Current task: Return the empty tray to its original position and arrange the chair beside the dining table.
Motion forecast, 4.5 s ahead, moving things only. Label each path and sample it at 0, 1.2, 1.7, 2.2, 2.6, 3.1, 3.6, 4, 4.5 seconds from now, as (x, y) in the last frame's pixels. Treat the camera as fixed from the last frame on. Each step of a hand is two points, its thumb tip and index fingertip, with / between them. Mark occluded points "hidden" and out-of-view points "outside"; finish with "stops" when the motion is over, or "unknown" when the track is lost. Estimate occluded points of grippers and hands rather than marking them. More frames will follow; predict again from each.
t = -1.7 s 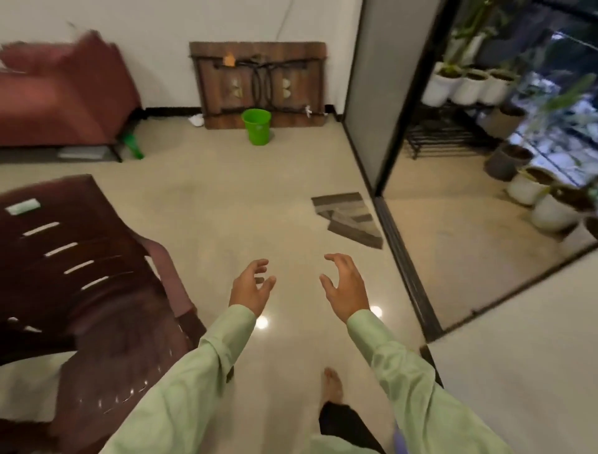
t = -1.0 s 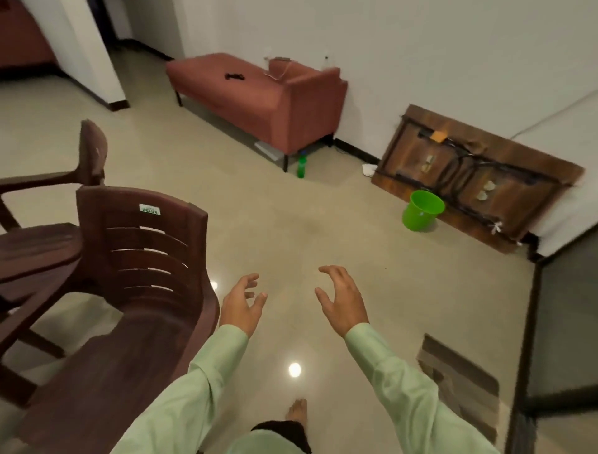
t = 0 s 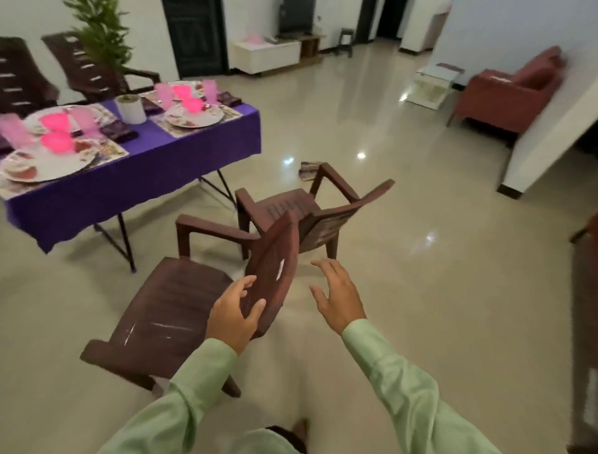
maroon plastic armchair: (201, 304) (212, 302) (201, 304) (175, 282) (155, 264) (155, 264) (158, 255) stops
left hand: (261, 301)/(255, 279) (303, 299)/(274, 289) (258, 310)/(251, 302) (171, 300)/(177, 286) (122, 278)/(132, 265) (123, 281)/(134, 266) (130, 266)/(141, 254) stops
right hand: (313, 285)/(313, 263) (316, 257)/(289, 253) (283, 257)/(270, 261) (232, 253)/(219, 255) (196, 238)/(187, 238) (200, 239)/(191, 239) (201, 226)/(190, 228) stops

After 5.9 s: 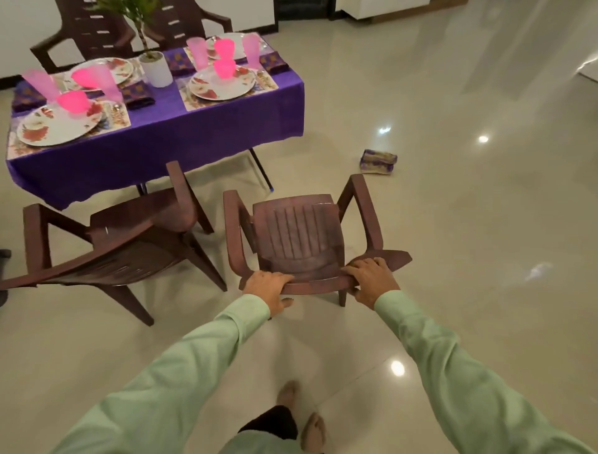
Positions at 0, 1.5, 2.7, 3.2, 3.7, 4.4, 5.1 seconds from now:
maroon plastic armchair: (301, 245) (280, 178) (272, 193) stops
left hand: (294, 299)/(294, 276) (275, 188)/(278, 181) (269, 179)/(252, 160) (55, 230)/(31, 218) outside outside outside
right hand: (351, 291)/(342, 272) (329, 170)/(319, 169) (293, 167)/(284, 159) (89, 191)/(77, 182) outside outside outside

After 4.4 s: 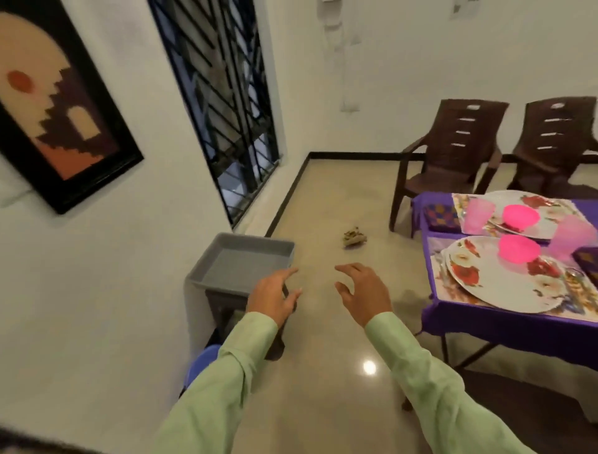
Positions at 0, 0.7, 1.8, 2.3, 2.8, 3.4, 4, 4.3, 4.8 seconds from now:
maroon plastic armchair: (453, 159) (453, 159) (453, 159) (453, 159) (453, 159) (447, 151) (450, 153) (453, 152) (465, 160)
left hand: (302, 288)/(297, 267) (333, 157)/(332, 149) (362, 93)/(366, 89) (395, 80)/(400, 77) (436, 82)/(443, 80) (474, 92)/(486, 87) (481, 104)/(480, 107) (486, 106)/(483, 112) (488, 118)/(487, 123)
right hand: (338, 283)/(336, 268) (357, 158)/(359, 151) (376, 99)/(379, 97) (405, 85)/(410, 82) (440, 83)/(447, 85) (468, 90)/(474, 94) (459, 103)/(461, 106) (459, 105)/(461, 109) (457, 115)/(463, 119)

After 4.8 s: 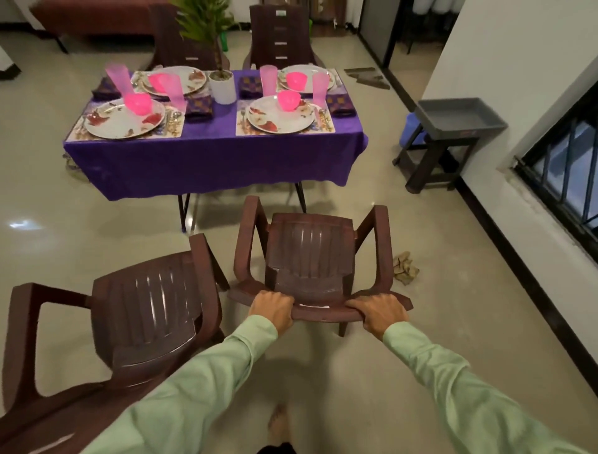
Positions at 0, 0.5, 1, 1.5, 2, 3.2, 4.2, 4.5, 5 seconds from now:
maroon plastic armchair: (311, 267) (305, 242) (305, 250) (307, 245) (305, 241) stops
maroon plastic armchair: (140, 332) (140, 332) (140, 332) (140, 332) (140, 332) (140, 332) (138, 265) (141, 256) (138, 258)
left hand: (287, 311)/(285, 306) (268, 267)/(278, 256) (276, 283)/(284, 271) (281, 273)/(287, 261) (281, 268)/(286, 263) outside/(9, 423) (23, 321)/(50, 305) (25, 300)/(52, 288) (13, 305)/(40, 295)
right hand: (363, 318)/(345, 301) (360, 265)/(343, 259) (374, 274)/(356, 267) (373, 263)/(357, 258) (374, 256)/(357, 255) outside/(88, 394) (118, 290)/(115, 288) (117, 277)/(115, 277) (103, 285)/(104, 282)

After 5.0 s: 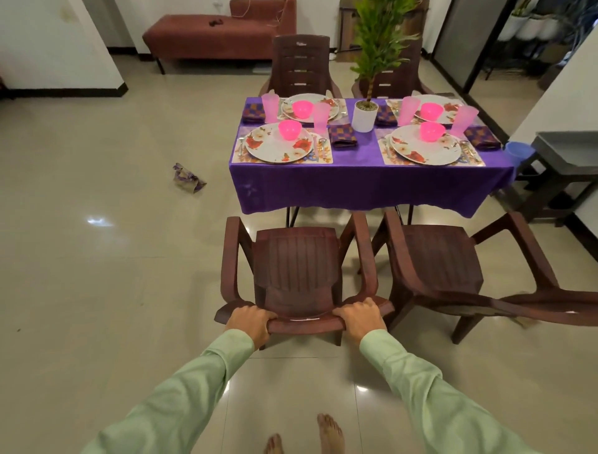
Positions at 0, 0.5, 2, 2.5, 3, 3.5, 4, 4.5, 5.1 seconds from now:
brown paper bag with purple print: (188, 179) (188, 179) (188, 179) (188, 179) (188, 179) (183, 181) (176, 95) (208, 44) (267, 24)
left hand: (263, 327)/(276, 318) (280, 336)/(280, 314) (102, 136)/(97, 131) (124, 112)/(119, 115) (168, 150)/(165, 146) (180, 170)/(182, 169) (163, 82)/(168, 80) (195, 36)/(201, 30) (261, 13)/(265, 10)
right hand: (344, 317)/(334, 311) (327, 344)/(325, 312) (129, 133)/(138, 126) (139, 106)/(150, 104) (176, 146)/(184, 144) (192, 171)/(191, 170) (181, 86)/(182, 84) (212, 34)/(213, 30) (271, 14)/(274, 10)

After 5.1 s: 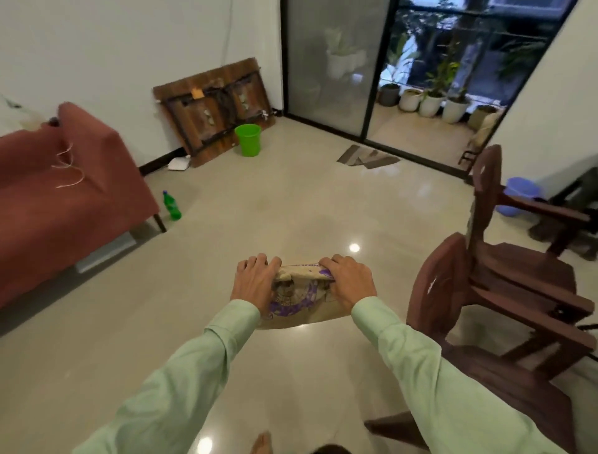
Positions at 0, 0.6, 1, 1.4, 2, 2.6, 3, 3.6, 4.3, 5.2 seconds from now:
brown paper bag with purple print: (301, 295) (370, 163) (415, 130) (462, 105) (540, 105) (565, 133) (555, 170) (546, 181) (543, 175) outside
left hand: (269, 286)/(276, 270) (356, 145)/(360, 141) (405, 118)/(411, 114) (455, 94)/(464, 93) (523, 103)/(534, 100) (544, 136)/(551, 134) (529, 172)/(536, 170) (533, 181)/(534, 183) (531, 181)/(536, 178) outside
right hand: (331, 281)/(319, 262) (392, 157)/(390, 147) (435, 126)/(436, 119) (480, 105)/(484, 99) (547, 112)/(556, 107) (567, 138)/(575, 136) (548, 176)/(555, 171) (527, 185)/(533, 183) (531, 187)/(542, 180) outside

